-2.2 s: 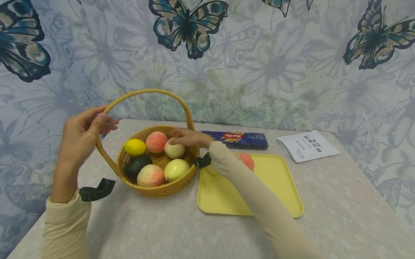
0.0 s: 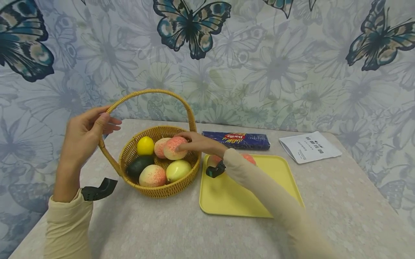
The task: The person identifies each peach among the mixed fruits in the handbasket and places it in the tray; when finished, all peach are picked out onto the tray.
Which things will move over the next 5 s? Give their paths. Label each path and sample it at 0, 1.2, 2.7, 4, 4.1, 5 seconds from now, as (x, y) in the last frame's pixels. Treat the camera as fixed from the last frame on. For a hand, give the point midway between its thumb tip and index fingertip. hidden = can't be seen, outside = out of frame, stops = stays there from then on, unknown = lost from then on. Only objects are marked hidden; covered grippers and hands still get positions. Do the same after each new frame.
pink and cream peach: (175, 148) (188, 148) (222, 154) (248, 154) (250, 154) (268, 155)
right hand: (169, 143) (184, 143) (217, 148) (243, 148) (245, 148) (264, 150)

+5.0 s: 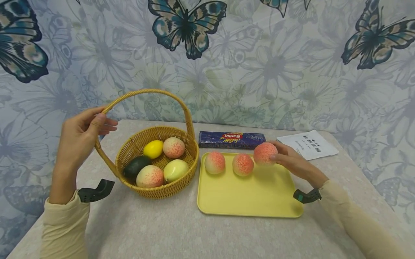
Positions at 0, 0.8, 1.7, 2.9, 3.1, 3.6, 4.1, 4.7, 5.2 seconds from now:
pink and cream peach: (265, 155) (269, 163) (268, 166) stops
right hand: (261, 150) (263, 157) (263, 160) (263, 155) (261, 147) (237, 141) (205, 139) (166, 141) (162, 144)

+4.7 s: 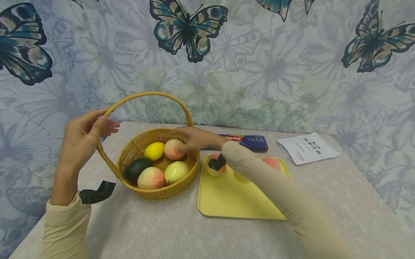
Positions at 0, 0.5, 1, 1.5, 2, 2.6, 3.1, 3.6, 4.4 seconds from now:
right hand: (168, 142) (163, 145) (166, 147) (168, 148) (166, 149) (168, 149) (168, 151) (167, 150) (166, 147)

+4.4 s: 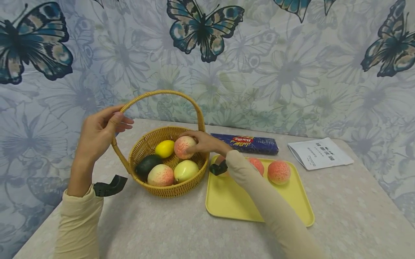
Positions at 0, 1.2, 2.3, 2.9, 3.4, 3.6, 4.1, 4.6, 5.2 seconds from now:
pink and cream peach: (185, 147) (189, 147) (195, 150) (199, 153) (203, 157) (204, 156) (207, 158) (212, 167) (219, 178)
right hand: (177, 144) (184, 140) (192, 144) (195, 147) (199, 151) (200, 150) (203, 153) (208, 160) (214, 171)

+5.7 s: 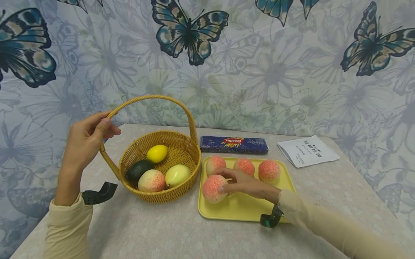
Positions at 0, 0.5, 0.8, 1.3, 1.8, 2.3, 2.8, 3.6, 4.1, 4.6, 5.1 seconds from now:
right hand: (209, 182) (212, 184) (212, 185) (212, 184) (213, 185) (211, 183) (193, 174) (156, 159) (147, 164) (145, 162) (142, 166)

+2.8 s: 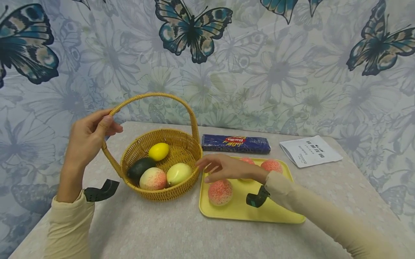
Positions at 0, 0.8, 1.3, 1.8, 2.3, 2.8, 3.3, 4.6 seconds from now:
pink and cream peach: (153, 179) (153, 179) (153, 179) (153, 179) (153, 179) (154, 181) (153, 178) (158, 164)
right hand: (195, 173) (158, 157) (149, 162) (147, 160) (144, 164) (144, 170) (146, 172) (151, 158)

